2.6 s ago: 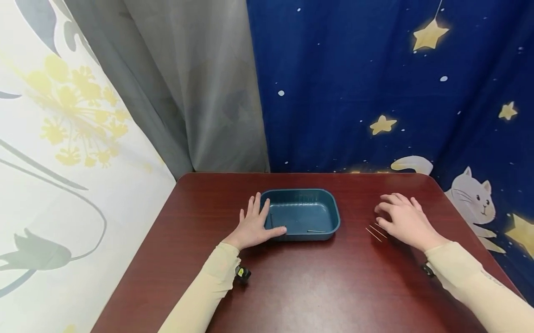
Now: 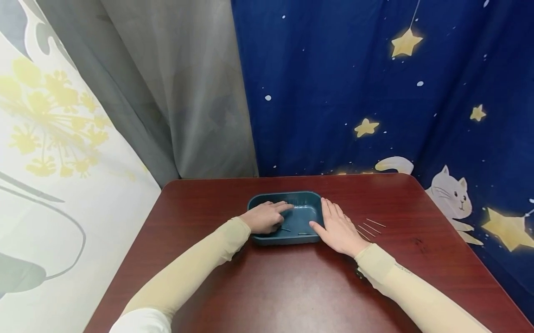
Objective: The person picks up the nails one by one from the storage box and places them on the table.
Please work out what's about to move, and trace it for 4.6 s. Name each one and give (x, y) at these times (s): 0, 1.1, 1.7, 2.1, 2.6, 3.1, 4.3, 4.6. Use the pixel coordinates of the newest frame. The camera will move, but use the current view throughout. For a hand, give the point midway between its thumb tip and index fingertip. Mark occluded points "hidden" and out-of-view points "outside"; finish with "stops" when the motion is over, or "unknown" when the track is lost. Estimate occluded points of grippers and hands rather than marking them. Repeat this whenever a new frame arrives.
thin metal nail: (285, 230) (239, 206) (220, 218) stops
left hand: (277, 226) (224, 211) (205, 223) (204, 226) (213, 210) (254, 205) (258, 219) (258, 220)

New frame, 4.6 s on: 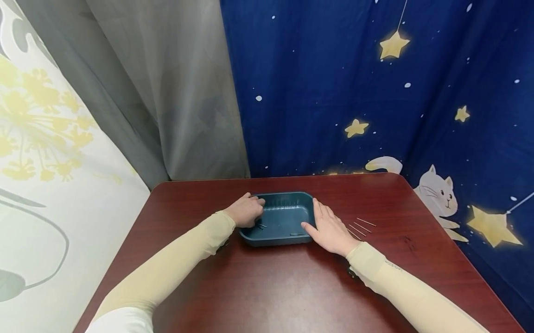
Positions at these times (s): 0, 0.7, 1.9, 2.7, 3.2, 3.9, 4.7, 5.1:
thin metal nail: hidden (264, 216) (220, 220) (209, 226) stops
left hand: (250, 221) (250, 217) (204, 227) (192, 233) (196, 234) (198, 228) (249, 216) (255, 222)

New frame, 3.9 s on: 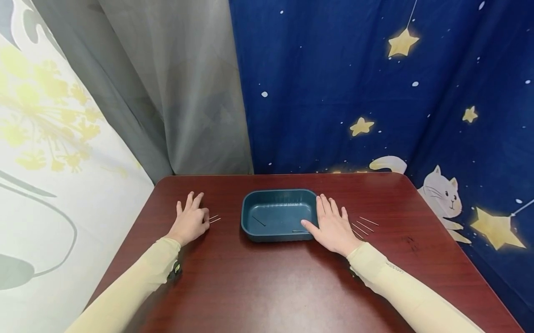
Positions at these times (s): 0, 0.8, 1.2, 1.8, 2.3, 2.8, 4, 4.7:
thin metal nail: (259, 221) (259, 221) (261, 221) (263, 221) (264, 221) (265, 218) (252, 206) (225, 216)
left hand: (201, 222) (252, 211) (257, 218) (256, 221) (253, 223) (254, 224) (238, 210) (210, 223)

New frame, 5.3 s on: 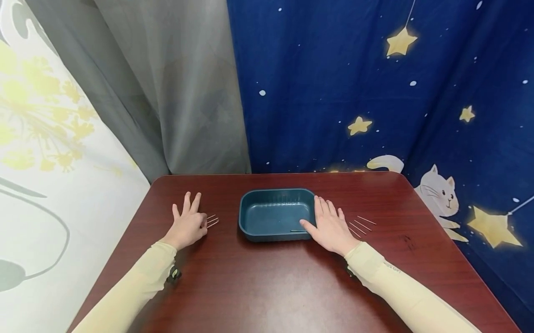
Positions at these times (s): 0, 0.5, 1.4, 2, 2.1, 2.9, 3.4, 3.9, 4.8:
thin metal nail: (298, 231) (298, 231) (298, 231) (298, 231) (298, 231) (298, 231) (299, 229) (300, 229) (289, 223)
left hand: (197, 230) (198, 230) (230, 214) (257, 232) (260, 233) (271, 232) (290, 231) (291, 227) (278, 224)

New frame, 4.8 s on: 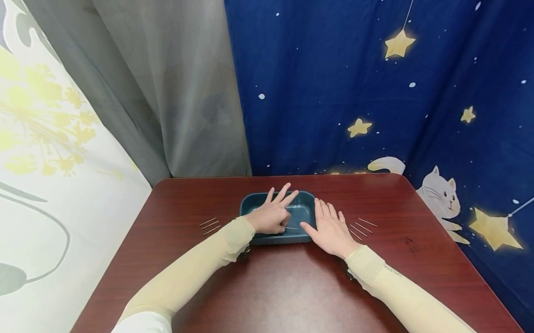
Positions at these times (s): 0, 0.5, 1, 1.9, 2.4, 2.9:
thin metal nail: (291, 228) (279, 223) (260, 218) (220, 230) (217, 234) hidden
left hand: (279, 230) (267, 226) (244, 222) (205, 236) (203, 240) unknown

